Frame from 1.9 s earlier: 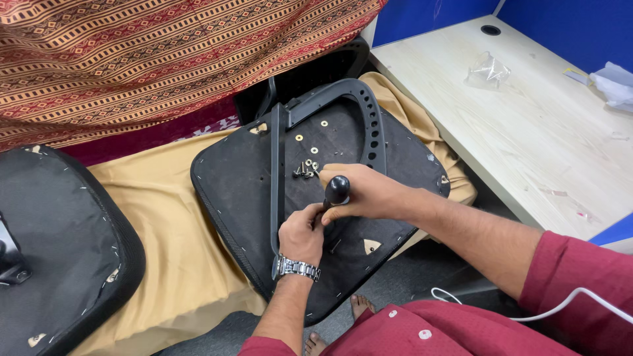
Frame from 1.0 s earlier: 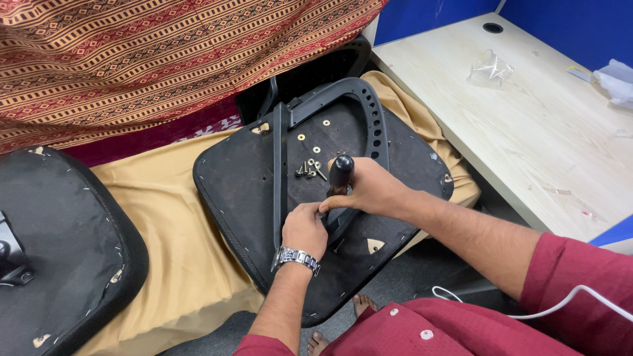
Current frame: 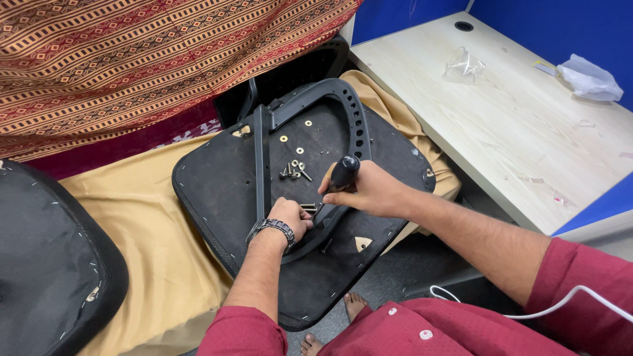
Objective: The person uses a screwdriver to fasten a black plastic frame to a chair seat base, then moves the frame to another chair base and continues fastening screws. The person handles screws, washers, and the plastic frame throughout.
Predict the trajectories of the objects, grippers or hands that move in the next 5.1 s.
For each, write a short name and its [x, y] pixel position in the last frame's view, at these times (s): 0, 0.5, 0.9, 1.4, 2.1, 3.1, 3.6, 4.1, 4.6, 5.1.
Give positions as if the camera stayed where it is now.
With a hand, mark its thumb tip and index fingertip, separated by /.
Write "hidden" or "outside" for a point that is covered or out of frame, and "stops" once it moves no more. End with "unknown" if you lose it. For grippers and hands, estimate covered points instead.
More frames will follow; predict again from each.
black-handled screwdriver: [340, 180] [338, 182] [330, 197] [323, 211] [324, 206] [306, 209] [306, 212] [307, 210] [306, 216] [311, 205]
right hand: [326, 203]/[324, 192] [322, 207]/[322, 196] [324, 222]/[312, 210] [317, 228]/[312, 218] [312, 224]/[317, 209] [313, 226]/[310, 211] [305, 231]/[316, 208] stops

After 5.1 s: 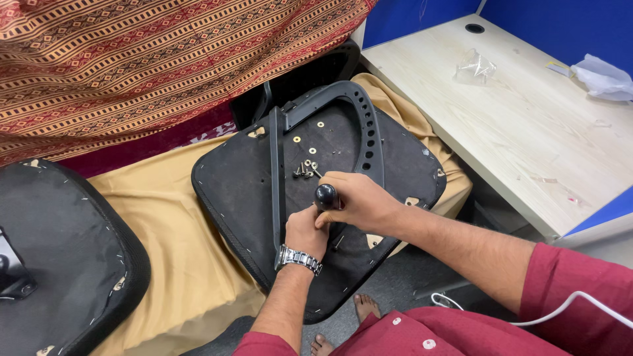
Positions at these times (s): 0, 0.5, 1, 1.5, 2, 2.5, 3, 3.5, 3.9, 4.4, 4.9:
black-handled screwdriver: [325, 200] [331, 205] [320, 204] [317, 200] [325, 199] [318, 184] [328, 181] [329, 181] [334, 185] [330, 184] [325, 186]
left hand: [325, 214]/[325, 211] [326, 217]/[328, 214] [321, 216]/[323, 218] [320, 217]/[321, 223] [321, 215]/[322, 219] [324, 207]/[322, 208] [324, 205]/[325, 207] [326, 205]/[326, 205] [329, 209]/[324, 210] stops
right hand: [317, 226]/[328, 200] [326, 227]/[332, 200] [327, 221]/[318, 205] [323, 221]/[314, 205] [321, 225]/[309, 199] [323, 210]/[311, 193] [324, 211]/[311, 190] [325, 212]/[321, 189] [320, 213]/[339, 185] [322, 211]/[331, 187] [319, 216]/[328, 189]

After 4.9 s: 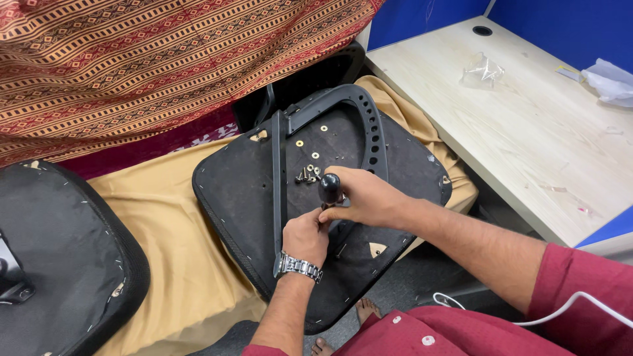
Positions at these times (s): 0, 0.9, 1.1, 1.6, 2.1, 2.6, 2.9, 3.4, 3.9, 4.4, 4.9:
black-handled screwdriver: [329, 192] [333, 194] [330, 188] [324, 186] [330, 189] [334, 195] [323, 206] [326, 203] [328, 210] [333, 203] [333, 203]
left hand: [329, 214]/[326, 215] [331, 219]/[329, 210] [326, 215]/[327, 210] [324, 214]/[327, 208] [326, 215]/[328, 213] [326, 217]/[327, 216] [322, 221]/[326, 215] stops
right hand: [322, 221]/[332, 195] [320, 226]/[334, 199] [321, 223]/[317, 197] [327, 215]/[321, 195] [327, 217]/[319, 198] [325, 225]/[319, 209] [317, 233]/[330, 204] [321, 230]/[334, 204] stops

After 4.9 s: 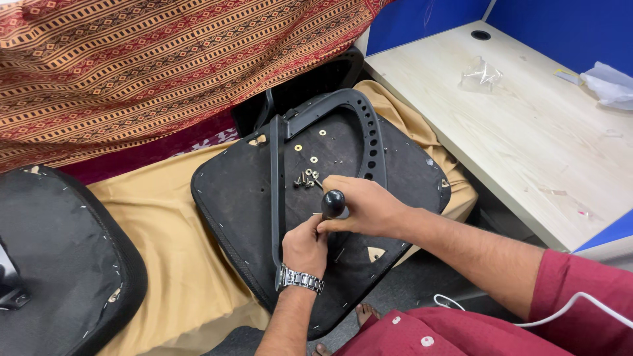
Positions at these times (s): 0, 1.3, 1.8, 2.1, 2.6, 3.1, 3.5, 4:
black-handled screwdriver: [332, 207] [330, 200] [331, 201] [327, 199] [324, 200] [320, 199] [322, 199] [327, 201]
right hand: [323, 230]/[336, 203] [321, 232]/[332, 200] [322, 229]/[333, 199] [323, 227]/[318, 210] [324, 228]/[319, 212] [320, 227]/[316, 210] stops

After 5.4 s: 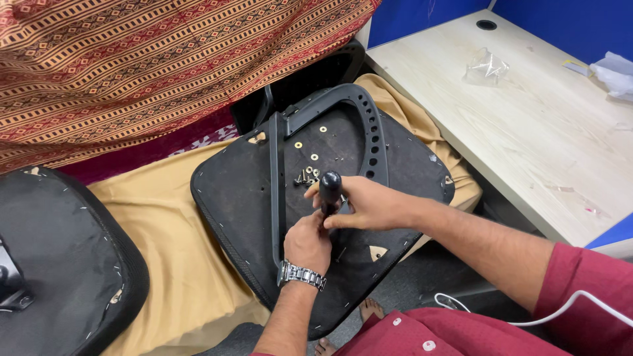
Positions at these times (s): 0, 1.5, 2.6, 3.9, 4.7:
black-handled screwdriver: [329, 195] [331, 192] [344, 180] [370, 153] [343, 143]
black plastic armrest frame: [278, 188] [278, 188] [278, 188] [274, 174] [278, 181]
left hand: [323, 220]/[328, 210] [326, 217]/[327, 202] [333, 219]/[324, 207] [312, 249]/[314, 231] [358, 235]/[348, 215]
right hand: [327, 229]/[314, 200] [326, 222]/[321, 205] [327, 201]/[340, 193] [367, 171]/[367, 169] [346, 157]/[350, 152]

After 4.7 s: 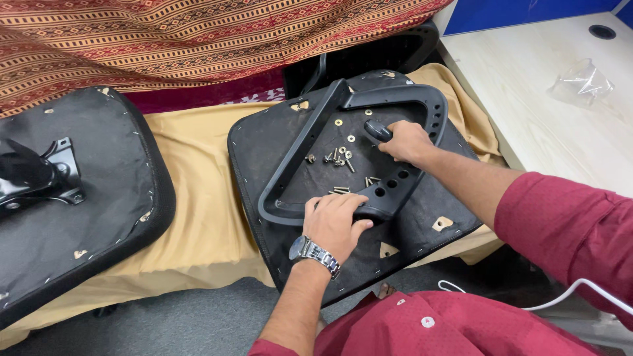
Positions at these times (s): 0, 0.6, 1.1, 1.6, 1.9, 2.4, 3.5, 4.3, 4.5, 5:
black-handled screwdriver: [382, 133] [390, 153] [397, 154] [386, 165] [378, 165] [377, 166] [375, 167] [410, 135] [409, 126] [405, 131]
left hand: [369, 223]/[364, 201] [364, 205]/[357, 199] [370, 182]/[369, 181] [373, 183]/[371, 180] stops
right hand: [381, 148]/[387, 143] [387, 171]/[387, 169] [389, 171]/[389, 169] [387, 180]/[387, 174] [380, 181]/[384, 172] [378, 185]/[380, 177] [382, 186]/[383, 183] [401, 133]/[404, 146] [396, 123]/[399, 128] [394, 129]/[395, 134]

